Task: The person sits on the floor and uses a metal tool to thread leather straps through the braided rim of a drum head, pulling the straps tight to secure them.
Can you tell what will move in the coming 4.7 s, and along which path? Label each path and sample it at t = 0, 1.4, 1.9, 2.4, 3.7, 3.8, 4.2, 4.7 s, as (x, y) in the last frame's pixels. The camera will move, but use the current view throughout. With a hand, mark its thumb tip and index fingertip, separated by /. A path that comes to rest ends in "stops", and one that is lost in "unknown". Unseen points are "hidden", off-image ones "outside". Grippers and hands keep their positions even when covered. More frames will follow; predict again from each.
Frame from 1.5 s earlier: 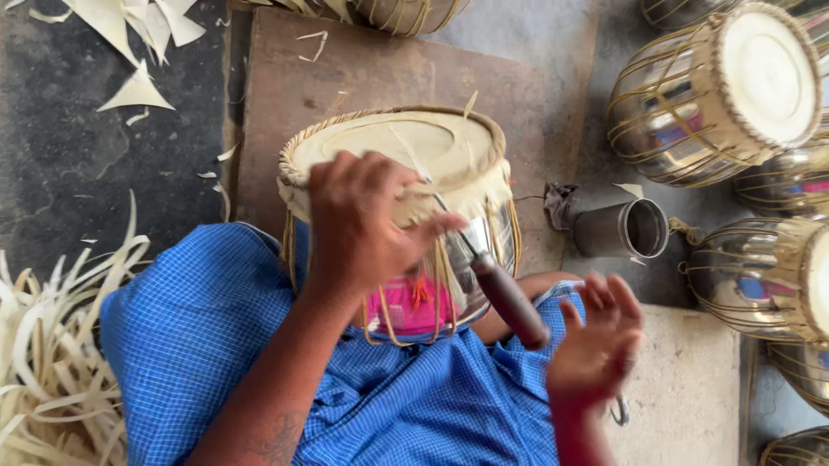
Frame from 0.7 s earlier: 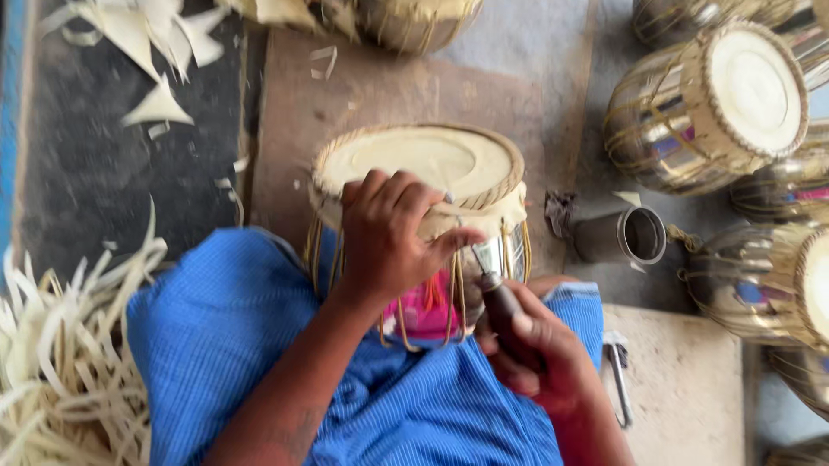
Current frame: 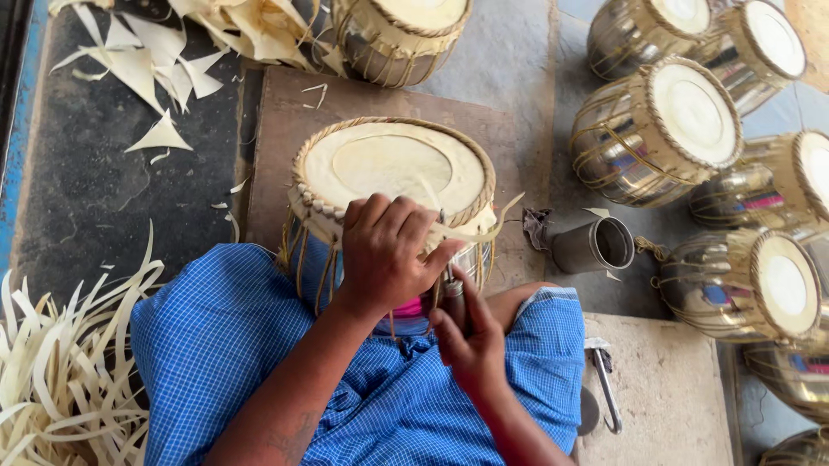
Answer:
metal drum with hide head and braided rim: (391, 217) (459, 233) (440, 227) (437, 224) (439, 219) stops
awl with wooden handle: (452, 287) (460, 343) stops
pale leather lacing strap: (479, 233) (462, 271) (455, 255) (445, 251) (448, 253) stops
left hand: (462, 239)/(432, 218) (484, 313)/(467, 287) (460, 279)/(447, 278) stops
right hand: (434, 314)/(457, 267) (475, 312)/(472, 275) (487, 288)/(476, 261) (470, 287)/(464, 262) (469, 285)/(465, 267) stops

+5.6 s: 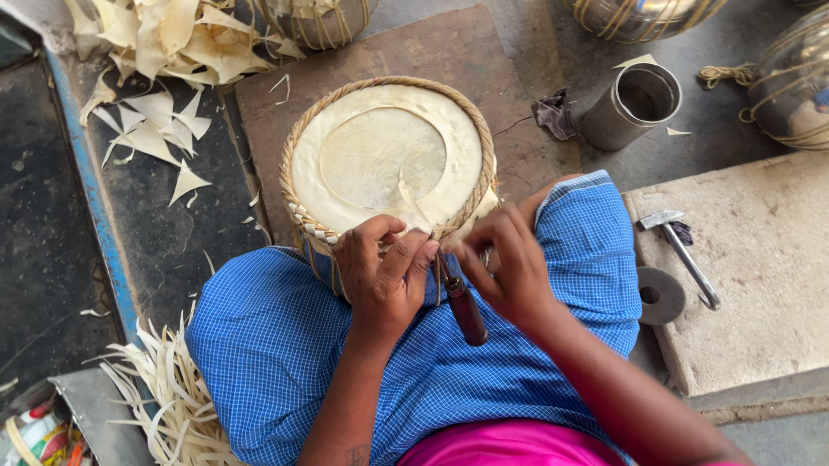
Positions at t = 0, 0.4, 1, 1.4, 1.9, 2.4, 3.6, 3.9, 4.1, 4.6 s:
metal drum with hide head and braided rim: (389, 181) (391, 190) (430, 164) (428, 160) (410, 155) (411, 148) (401, 148) (402, 157) (397, 159) (396, 158)
awl with wooden handle: (459, 294) (449, 251) (521, 353) (518, 343) (518, 343) (518, 343) (518, 343) (518, 343) (510, 364) (526, 242)
pale leather lacing strap: (412, 210) (404, 149) (434, 174) (453, 190) (436, 217) (431, 190) (413, 172) (424, 156) (433, 145) (397, 60)
left hand: (439, 242)/(427, 235) (420, 181)/(411, 160) (461, 170)/(474, 154) (448, 216)/(456, 165) (431, 228)/(453, 198) (442, 224)/(446, 202) (429, 232)/(423, 203) (451, 206)/(442, 193) (439, 176)/(428, 178) (401, 103)/(391, 96)
right hand: (453, 253)/(465, 239) (437, 260)/(434, 230) (508, 378)/(500, 341) (467, 220)/(474, 214) (462, 261)/(475, 248) (453, 246)/(477, 241) (630, 458)/(571, 433) (631, 443)/(573, 405) (525, 393)/(503, 354) (536, 275)/(527, 227)

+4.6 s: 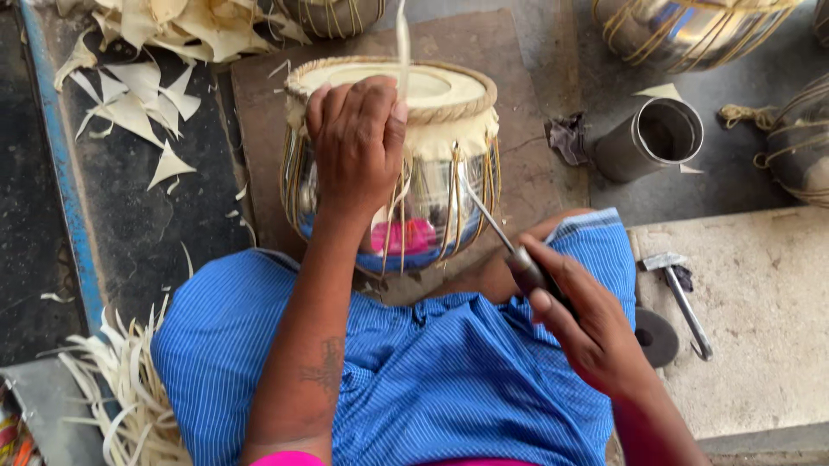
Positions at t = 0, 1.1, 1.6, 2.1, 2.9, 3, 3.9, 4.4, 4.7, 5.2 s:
metal drum with hide head and braided rim: (391, 162) (376, 161) (374, 154) (368, 146) (352, 136) (350, 137) (346, 144) (338, 147) (334, 147) (330, 148)
awl with wooden handle: (522, 265) (524, 219) (531, 194) (529, 180) (522, 192) (519, 191) (524, 197) (502, 204) (489, 193) (498, 193)
pale leather lacing strap: (403, 52) (431, 105) (440, 98) (435, 98) (422, 101) (423, 104) (413, 91) (395, 85) (390, 82) (382, 78)
left hand: (402, 102)/(392, 92) (441, 174)/(415, 140) (452, 172)/(421, 133) (456, 162)/(417, 139) (463, 172)/(402, 154) (463, 166)/(403, 152) (459, 154)/(393, 137) (442, 142)/(378, 138) (435, 137)/(376, 134) (425, 131)/(367, 130)
right hand: (529, 304)/(525, 249) (532, 254)/(530, 205) (535, 224)/(531, 171) (527, 203)/(516, 153) (528, 216)/(502, 166) (517, 216)/(494, 165) (514, 218)/(508, 167) (493, 215)/(491, 169) (476, 214)/(470, 161) (480, 206)/(476, 158)

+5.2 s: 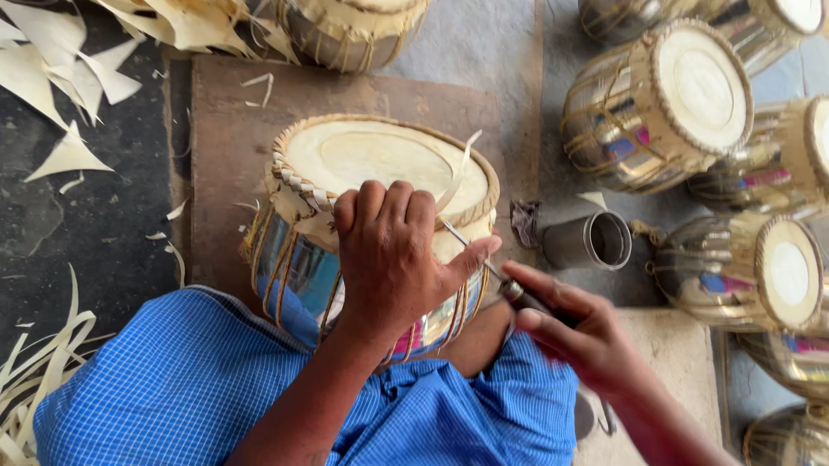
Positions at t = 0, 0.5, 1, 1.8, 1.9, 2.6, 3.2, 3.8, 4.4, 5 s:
metal drum with hide head and braided rim: (376, 233) (370, 232) (370, 231) (424, 245) (437, 257) (438, 271) (450, 275) (418, 270) (421, 268) (424, 259)
awl with wooden handle: (518, 295) (487, 284) (472, 288) (452, 335) (472, 365) (480, 416) stops
pale leather lacing strap: (459, 175) (445, 155) (438, 149) (449, 246) (462, 275) (458, 332) (455, 375) (428, 369) (423, 364) (454, 354)
left hand: (497, 243)/(426, 223) (482, 227)/(419, 220) (468, 223)/(417, 217) (462, 286)/(450, 266) (466, 304)/(460, 284) (441, 343)/(474, 320) (459, 361)/(472, 364) (441, 364)/(438, 351) (432, 359)/(434, 348) (448, 354)/(443, 340)
right hand: (516, 316)/(509, 262) (488, 322)/(485, 269) (470, 305)/(466, 257) (439, 388)/(449, 329) (459, 427)/(471, 372) (644, 439)/(598, 409) (463, 380)/(459, 369) (464, 379)/(468, 368) (465, 390)/(463, 378) (466, 360)/(466, 337)

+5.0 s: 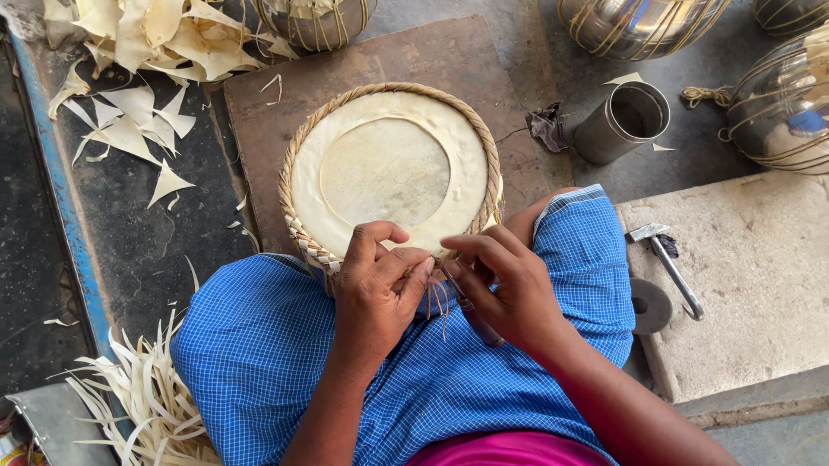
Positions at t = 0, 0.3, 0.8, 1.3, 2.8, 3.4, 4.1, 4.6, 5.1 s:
metal drum with hide head and braided rim: (391, 192) (391, 192) (399, 187) (408, 180) (406, 169) (408, 173) (430, 174) (400, 176) (381, 176)
awl with wooden handle: (471, 311) (471, 311) (480, 312) (482, 254) (464, 325) (475, 344) (696, 242) (647, 117) (566, 151)
pale leather lacing strap: (434, 263) (433, 263) (451, 301) (454, 259) (455, 261) (454, 267) hidden hidden hidden
left hand: (432, 265)/(425, 254) (443, 276)/(428, 248) (442, 262)/(432, 240) (442, 210)/(439, 180) (454, 267)/(448, 248) (440, 227)/(424, 212) (437, 241)/(446, 222) (423, 277)/(418, 267) (417, 291)/(407, 275)
right hand: (451, 269)/(450, 251) (449, 261)/(458, 248) (462, 322)/(454, 309) (476, 286)/(474, 253) (468, 298)/(469, 285) (484, 333)/(471, 318) (689, 250)/(698, 227) (646, 125)/(661, 91) unknown

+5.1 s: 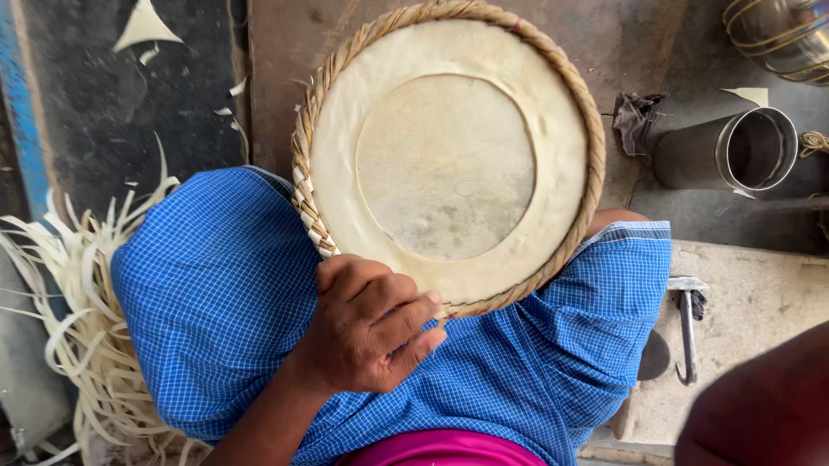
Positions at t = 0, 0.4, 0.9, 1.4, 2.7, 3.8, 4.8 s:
metal drum with hide head and braided rim: (448, 160) (413, 155) (413, 149) (408, 136) (450, 211) (458, 218) (458, 218)
awl with wooden handle: (694, 193) (553, 239) (448, 248) hidden (461, 261) (471, 239) (451, 241)
pale leather lacing strap: hidden hidden hidden hidden (430, 363) (412, 354) (402, 337)
left hand: (445, 329)/(439, 304) (431, 273)/(423, 246) (416, 264)/(416, 238) (399, 261)/(407, 235) (408, 338)/(403, 330) (431, 373)/(411, 361) (406, 329)/(382, 329)

